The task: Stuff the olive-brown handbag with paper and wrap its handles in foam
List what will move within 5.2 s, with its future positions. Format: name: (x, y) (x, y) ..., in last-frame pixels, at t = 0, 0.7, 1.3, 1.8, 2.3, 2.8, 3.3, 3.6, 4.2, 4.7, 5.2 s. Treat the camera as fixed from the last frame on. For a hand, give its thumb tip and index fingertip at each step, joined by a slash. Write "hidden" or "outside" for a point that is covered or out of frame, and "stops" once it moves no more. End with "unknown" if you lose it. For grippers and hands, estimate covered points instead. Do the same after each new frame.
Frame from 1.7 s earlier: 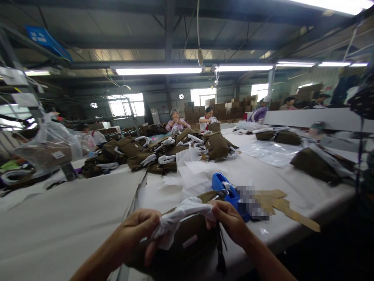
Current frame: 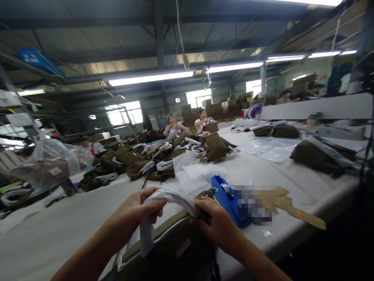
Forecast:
olive-brown handbag: (172, 251) (166, 242) (145, 240) (134, 250) (127, 260) (127, 265) (126, 270) (131, 269) (130, 267) (138, 267) outside
white foam strip with serrated end: hidden hidden hidden (201, 209) (196, 201) (181, 227) (158, 241) (160, 251) (158, 245) (157, 230) (142, 226)
left hand: (170, 201)/(167, 202) (145, 186)/(141, 200) (137, 204)/(138, 196) (135, 215)/(136, 204) (130, 217)/(133, 204) (134, 215)/(134, 197) (141, 220)/(137, 198) (144, 226)/(141, 201) (134, 218)/(133, 203) (147, 235)/(155, 216) (135, 213)/(138, 223)
right hand: (193, 220)/(190, 204) (205, 204)/(201, 192) (207, 211)/(207, 208) (204, 211)/(207, 206) (200, 204)/(202, 208) (186, 233)/(188, 249) (174, 261)/(166, 264) (160, 234)/(147, 268) (156, 246)/(162, 257) (148, 228)/(152, 251) (141, 241)/(151, 239)

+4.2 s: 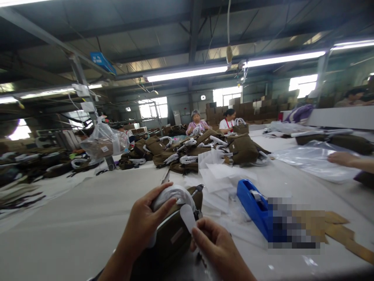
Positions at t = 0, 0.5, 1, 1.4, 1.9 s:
olive-brown handbag: (171, 237) (182, 238) (177, 249) (178, 251) (181, 249)
white foam strip with serrated end: (192, 227) (196, 213) (184, 205) (185, 203) (180, 196)
left hand: (175, 197)/(170, 184) (190, 214)/(194, 200) (178, 192)/(178, 202) (179, 191)/(180, 187) (178, 190)/(182, 184)
right hand: (193, 227)/(194, 239) (189, 209)/(188, 231) (187, 217)/(189, 219) (189, 212)/(187, 210) (184, 196)/(187, 212)

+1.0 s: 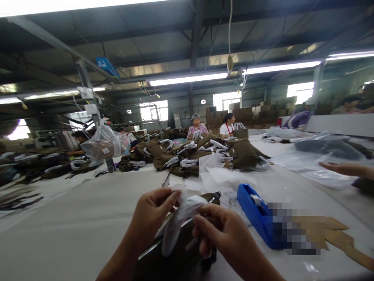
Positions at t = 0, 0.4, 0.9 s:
white foam strip with serrated end: (188, 206) (190, 204) (185, 197)
left hand: (183, 193)/(182, 203) (184, 192)/(184, 188) (183, 191)/(186, 185)
right hand: (192, 217)/(192, 220) (194, 212)/(192, 211) (189, 197)/(191, 213)

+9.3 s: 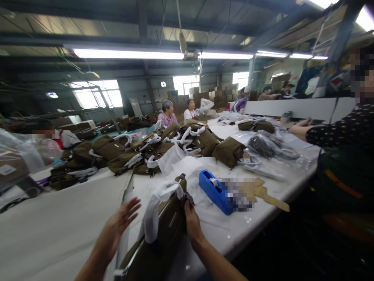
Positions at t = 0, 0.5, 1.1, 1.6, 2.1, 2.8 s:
olive-brown handbag: (162, 238) (143, 243) (137, 248) hidden hidden (136, 249)
white foam strip with serrated end: (161, 194) (126, 194) (124, 204) hidden hidden (125, 200)
right hand: (187, 200)/(183, 196) (189, 231)/(184, 226) (201, 201)/(194, 200) (200, 214)/(195, 216) (205, 210)/(201, 208) (225, 224)/(220, 225)

